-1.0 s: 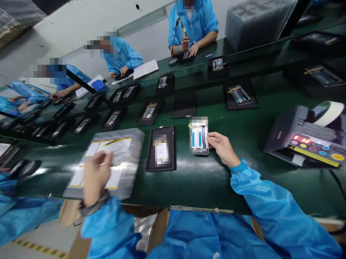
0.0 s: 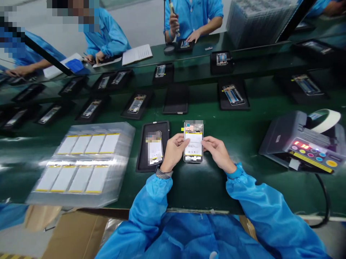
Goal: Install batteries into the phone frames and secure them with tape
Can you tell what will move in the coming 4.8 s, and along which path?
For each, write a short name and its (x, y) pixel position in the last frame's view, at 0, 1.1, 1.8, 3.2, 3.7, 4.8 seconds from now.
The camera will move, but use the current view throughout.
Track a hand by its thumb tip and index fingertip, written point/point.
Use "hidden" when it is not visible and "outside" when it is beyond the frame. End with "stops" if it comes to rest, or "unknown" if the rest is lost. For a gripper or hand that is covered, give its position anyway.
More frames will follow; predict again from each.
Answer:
phone frame: (193, 141) (196, 148) (199, 149) (195, 146) stops
white battery with yellow edges: (193, 143) (197, 152) (198, 153) (195, 149) stops
small piece of white tape: (294, 164) (294, 164) (294, 164) (295, 164) (208, 161) (201, 161)
left hand: (192, 139)/(188, 137) (199, 140)/(195, 140) (200, 141)/(198, 140) (197, 142)/(192, 140) stops
right hand: (201, 141)/(200, 141) (200, 141)/(205, 149) (201, 140)/(209, 149) (296, 166)/(299, 170) (209, 162)/(212, 166) (196, 161)/(204, 157)

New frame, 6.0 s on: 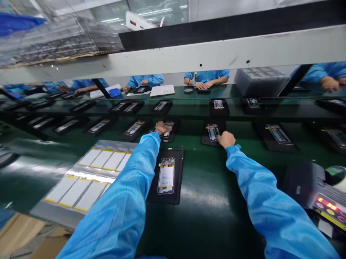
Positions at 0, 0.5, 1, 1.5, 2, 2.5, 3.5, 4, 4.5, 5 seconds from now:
phone frame: (168, 129) (161, 134) stops
phone frame: (213, 132) (213, 134) (214, 136) (218, 162) (212, 175) (213, 173) (219, 183) (219, 183) (219, 183) (219, 186)
white battery with yellow edges: (167, 131) (160, 135) stops
white battery with yellow edges: hidden hidden (79, 195) (71, 194) (207, 175) (208, 173) (214, 187) (215, 188) (215, 189) (215, 192)
left hand: (170, 126)/(167, 123) (157, 124)/(152, 123) (96, 188)/(86, 190) (88, 186)/(85, 189) (210, 173)/(201, 167) (206, 171)/(199, 163) (217, 177)/(214, 177) (218, 177)/(215, 176) (217, 177)/(215, 177) (218, 178)/(214, 179)
right hand: (220, 137)/(222, 136) (220, 135)/(222, 134) (223, 139)/(223, 136) (225, 163)/(224, 157) (215, 180)/(214, 174) (216, 181)/(215, 175) (220, 176)/(217, 177) (219, 176)/(217, 176) (218, 177)/(217, 179) (217, 178)/(220, 183)

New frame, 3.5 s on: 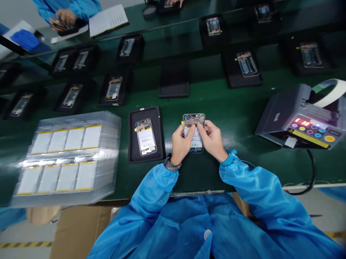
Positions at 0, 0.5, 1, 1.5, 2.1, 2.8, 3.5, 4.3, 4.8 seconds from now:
small piece of white tape: (291, 142) (291, 142) (291, 142) (291, 142) (291, 142) (291, 142) (291, 142) (283, 145) (205, 149)
left hand: (195, 127)/(193, 127) (197, 126)/(194, 127) (195, 127)/(194, 128) (197, 128)/(194, 129) (193, 128)/(192, 132) (197, 127)/(195, 126) (196, 127)/(193, 127) (201, 133)/(197, 127) (201, 133)/(197, 128)
right hand: (197, 125)/(196, 126) (197, 125)/(196, 126) (196, 126)/(197, 129) (195, 128)/(200, 132) (197, 128)/(195, 125) (197, 128)/(199, 130) (299, 143)/(295, 150) (279, 150)/(281, 150) (204, 148)/(208, 152)

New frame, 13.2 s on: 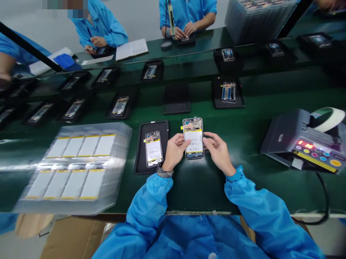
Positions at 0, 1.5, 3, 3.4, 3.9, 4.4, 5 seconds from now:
phone frame: (194, 138) (198, 151) (198, 149) (199, 147) stops
white battery with yellow edges: (194, 141) (198, 155) (198, 155) (199, 153) stops
left hand: (193, 141)/(188, 139) (200, 144)/(197, 146) (201, 144)/(199, 142) (200, 145)/(199, 144) (200, 146)/(199, 146) stops
right hand: (203, 140)/(203, 136) (202, 144)/(208, 149) (204, 147)/(206, 148) (204, 148)/(207, 149) (206, 150)/(208, 149) stops

